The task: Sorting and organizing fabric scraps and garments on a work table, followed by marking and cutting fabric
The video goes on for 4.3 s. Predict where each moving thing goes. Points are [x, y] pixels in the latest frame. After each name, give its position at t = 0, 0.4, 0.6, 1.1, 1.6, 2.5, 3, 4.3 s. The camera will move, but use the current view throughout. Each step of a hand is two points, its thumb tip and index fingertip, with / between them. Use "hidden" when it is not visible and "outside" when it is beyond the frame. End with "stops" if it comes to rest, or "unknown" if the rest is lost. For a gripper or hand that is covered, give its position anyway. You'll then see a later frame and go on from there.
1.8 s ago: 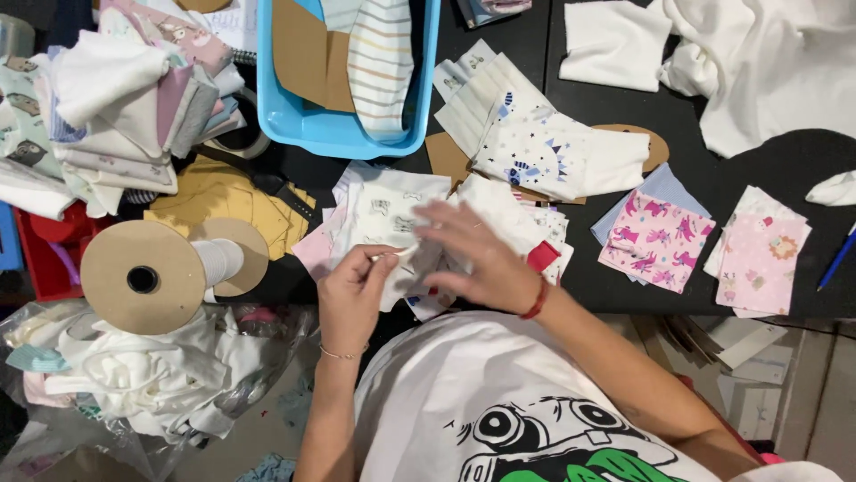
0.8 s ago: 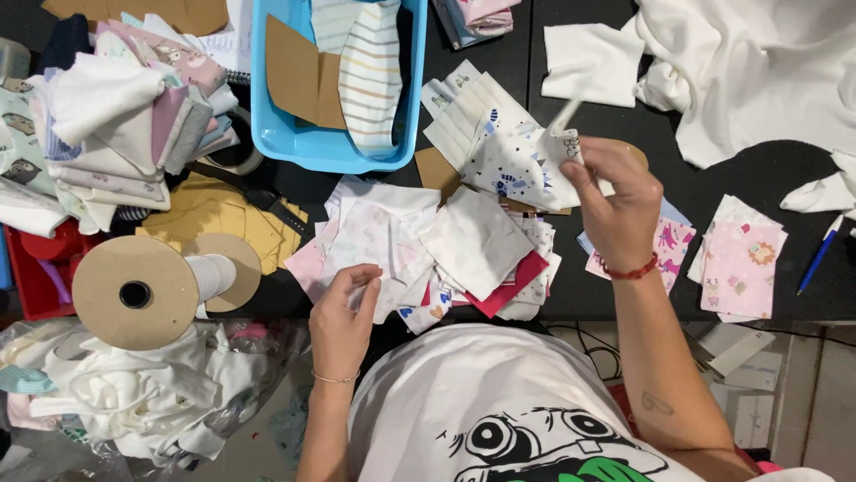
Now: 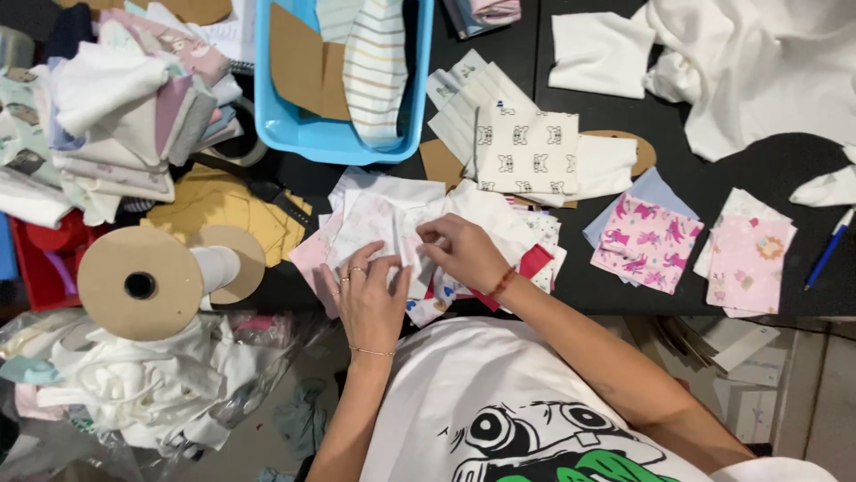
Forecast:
white fabric piece with faint pink print: [374, 233] [319, 263] [357, 265] [426, 272] [438, 273] [440, 269] [439, 268] [495, 213]
stack of folded fabrics with pink lion-print top: [484, 13] [484, 13] [484, 13] [484, 13] [484, 13] [484, 13] [484, 13] outside
left hand: [410, 271]/[398, 265] [307, 263]/[304, 263] [333, 261]/[331, 262] [410, 288]/[407, 269] [384, 276]/[388, 267] [388, 270]/[392, 261] [386, 269]/[391, 262] outside
right hand: [423, 246]/[418, 232] [446, 242]/[441, 228] [416, 265]/[413, 236] [429, 259]/[423, 244] [448, 235]/[450, 233] [449, 229]/[453, 228] [452, 226]/[453, 225] [494, 231]/[491, 224]

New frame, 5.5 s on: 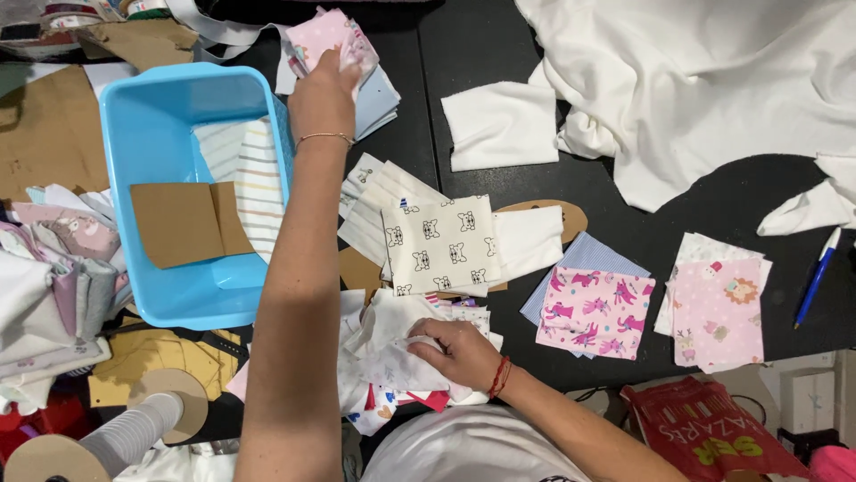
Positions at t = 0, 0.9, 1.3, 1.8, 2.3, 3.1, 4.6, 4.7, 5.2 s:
white fabric piece with faint pink print: [393, 345] [394, 344] [397, 347] [395, 368] [416, 378] [445, 409] hidden hidden hidden
stack of folded fabrics with pink lion-print top: [329, 51] [337, 63] [341, 63] [344, 68] [354, 117] stops
bunch of white and pale pink fabric squares: [348, 348] [348, 348] [348, 348] [348, 348] [348, 348] [348, 348] [363, 322] [363, 320] [367, 315]
left hand: [350, 70]/[340, 60] [397, 106]/[354, 66] [380, 103]/[356, 72] [377, 101]/[361, 84] [410, 383]/[407, 358] [266, 407]/[226, 392] [330, 454]/[257, 403] [318, 448]/[248, 404] [263, 428]/[238, 408]
right hand: [411, 348]/[411, 342] [410, 348]/[410, 341] [411, 347]/[412, 342] [412, 349]/[412, 341] [425, 364]/[422, 360] [433, 383]/[430, 369] [330, 377]/[341, 398] [330, 381]/[340, 388] [330, 376]/[332, 372]

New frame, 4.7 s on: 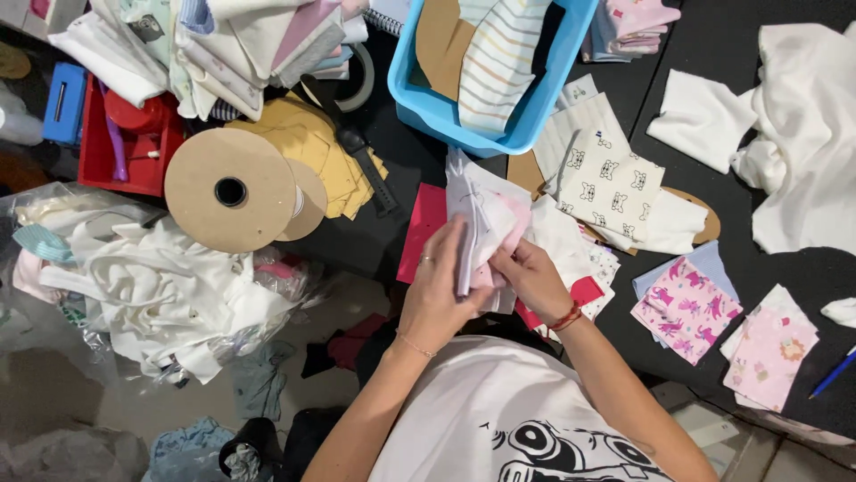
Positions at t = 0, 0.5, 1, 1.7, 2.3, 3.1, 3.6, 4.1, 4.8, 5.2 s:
bunch of white and pale pink fabric squares: [487, 225] [485, 224] [493, 228] [492, 232] [472, 230] [457, 229] [461, 230] [453, 226] [494, 227] [508, 243]
lilac striped fabric square: hidden [423, 223] [434, 207] [434, 207] [418, 226] hidden hidden hidden [433, 213] [445, 220]
left hand: [488, 291]/[462, 217] [407, 259]/[388, 232] [482, 287]/[488, 275] [401, 262]/[385, 238] [388, 243]/[393, 229] [408, 240]/[406, 233] [425, 254]/[395, 228] [422, 245]/[425, 244] [520, 325]/[521, 269] [417, 255]/[396, 228]
right hand: [486, 249]/[487, 260] [507, 239]/[500, 240] [500, 236]/[493, 229] [496, 240]/[494, 243] [480, 252]/[471, 255] [425, 308]/[434, 235] [514, 231]/[514, 230] [469, 279]/[462, 235] [506, 241]/[516, 232] [520, 240]/[532, 225]

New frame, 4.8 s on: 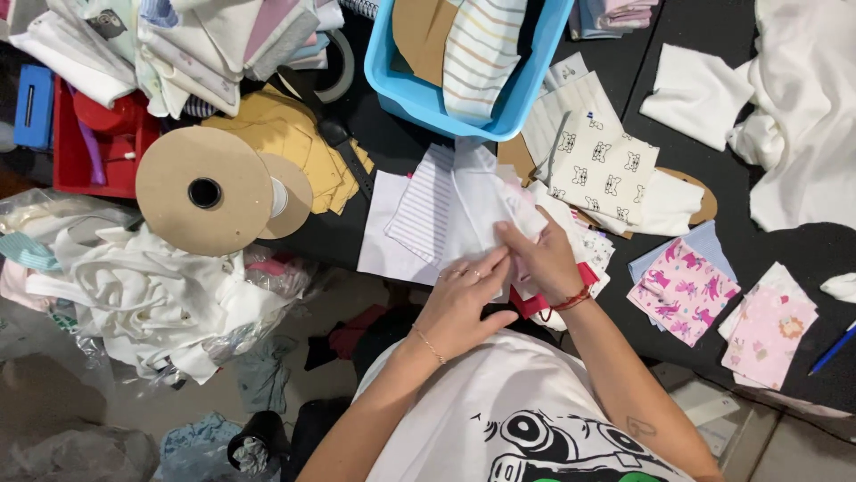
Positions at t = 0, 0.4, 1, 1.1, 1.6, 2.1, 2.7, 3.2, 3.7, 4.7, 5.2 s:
bunch of white and pale pink fabric squares: [488, 214] [503, 230] [518, 224] [518, 226] [530, 232] [523, 235] [628, 238] [628, 238] [638, 238] [459, 239] [426, 231]
lilac striped fabric square: [423, 204] [436, 210] [511, 220] [508, 222] [524, 229] [524, 184] [631, 170] [635, 168] [645, 168] [470, 165] [400, 163]
plain lavender-white fabric square: [384, 234] [384, 234] [384, 234] [384, 234] [433, 224] [517, 250] [635, 251] [648, 255] [683, 257] hidden hidden
red fabric square: hidden hidden [478, 219] [478, 219] [478, 219] [478, 219] [429, 213] [413, 177] stops
heart-print fabric square: [457, 293] [457, 293] [457, 293] [457, 293] [457, 293] [457, 293] [457, 293] [479, 284] [474, 257] hidden hidden
left hand: [515, 315]/[514, 258] [408, 248]/[385, 220] [513, 300]/[512, 280] [477, 268]/[473, 263] [426, 257]/[411, 253] [527, 321]/[527, 285] [408, 234]/[389, 223] [467, 287]/[452, 277] [421, 267]/[416, 246] [473, 291]/[454, 246] [469, 248]/[475, 229]
right hand: [499, 229]/[509, 219] [513, 228]/[525, 212] [504, 239]/[531, 215] [520, 244]/[541, 230] [546, 240]/[556, 217] [515, 259]/[548, 219] [654, 243]/[648, 220] [658, 246]/[653, 222] [671, 241]/[668, 218] [496, 366]/[481, 265] [721, 286]/[737, 281]

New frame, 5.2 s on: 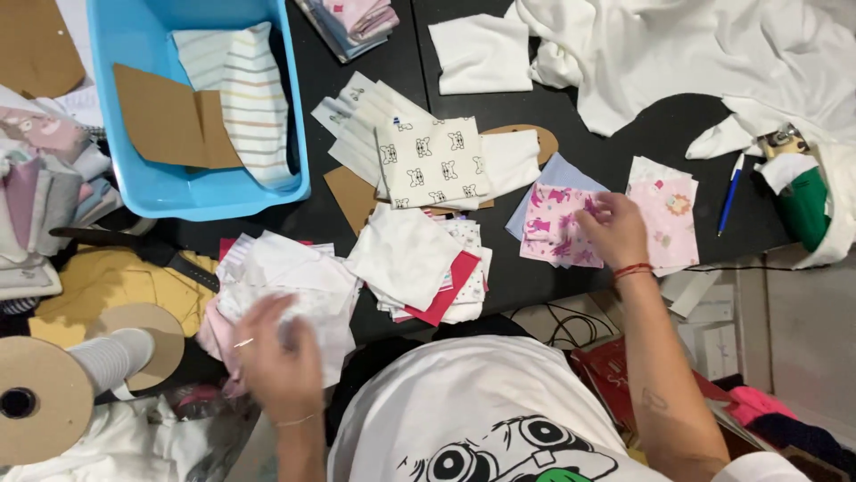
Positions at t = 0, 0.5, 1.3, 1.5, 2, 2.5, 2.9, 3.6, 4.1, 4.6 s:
cream dog-print fabric square: [431, 162] [431, 162] [431, 162] [431, 162] [431, 162] [511, 115] [540, 193] stops
pink unicorn-print fabric square: [562, 225] [565, 221] [484, 259] [474, 256] [539, 227] stops
blue pinstriped fabric squares: [555, 178] [554, 176] [421, 255] [413, 258] [435, 272] [435, 271] [434, 270] [411, 272] [410, 276] [401, 289]
white fabric with blue stars and bunting: hidden hidden hidden hidden hidden [434, 161] [434, 161] [468, 253] [468, 274] [448, 278]
left hand: [297, 317]/[294, 297] [406, 289]/[372, 288] [407, 262]/[409, 252] [397, 255]/[400, 249] [393, 253]/[396, 249] [391, 256]/[395, 252] [395, 256]/[397, 251] [394, 259]/[399, 255] [378, 265]/[389, 270] [395, 260]/[399, 258]
right hand: [578, 212]/[595, 198] [570, 218]/[584, 220] [489, 239]/[483, 215] [490, 253]/[488, 228] [468, 196]/[462, 176] [554, 123]/[550, 120] [492, 208]/[490, 180] [454, 333]/[452, 311] [440, 245]/[437, 225] [409, 247]/[391, 221]

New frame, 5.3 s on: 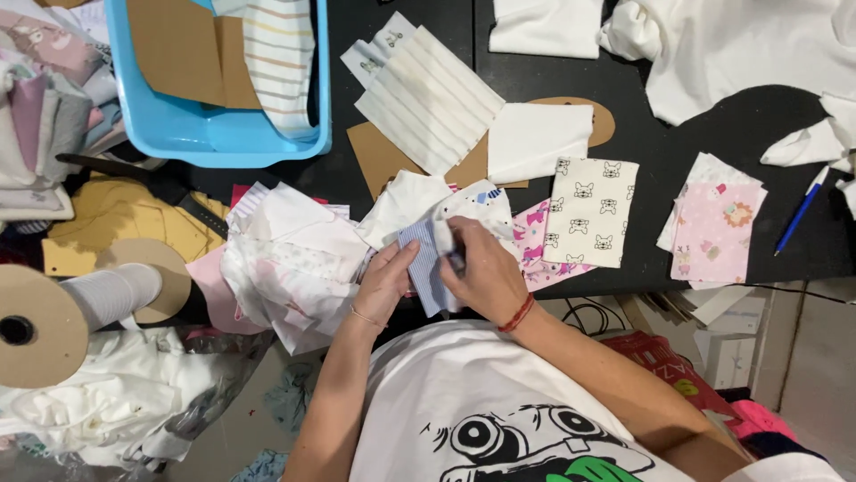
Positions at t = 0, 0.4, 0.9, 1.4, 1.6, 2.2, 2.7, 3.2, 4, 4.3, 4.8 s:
blue pinstriped fabric squares: [427, 268] [438, 243] [451, 249] [435, 249] [436, 249] [437, 250] [443, 245] [402, 247] [404, 243] [407, 243] [406, 254]
white fabric with blue stars and bunting: [475, 221] [537, 228] [537, 232] [529, 230] [530, 231] [528, 232] [534, 234] [457, 238] [462, 243] [467, 237] [463, 215]
left hand: [425, 229]/[421, 251] [397, 234]/[399, 214] [433, 214]/[441, 217] [397, 252]/[408, 259] [399, 252]/[407, 259] [401, 252]/[410, 258] [420, 261]/[398, 206] [409, 256]/[418, 247] [431, 260]/[423, 254] [431, 260]/[428, 252] [395, 275]/[387, 264]
right hand: [443, 262]/[449, 220] [565, 233]/[569, 204] [560, 239]/[564, 217] [551, 236]/[554, 212] [550, 238]/[552, 215] [549, 239]/[551, 216] [558, 237]/[561, 216] [496, 241]/[500, 217] [492, 221]/[496, 212] [506, 203]/[506, 201] [420, 269]/[442, 231]

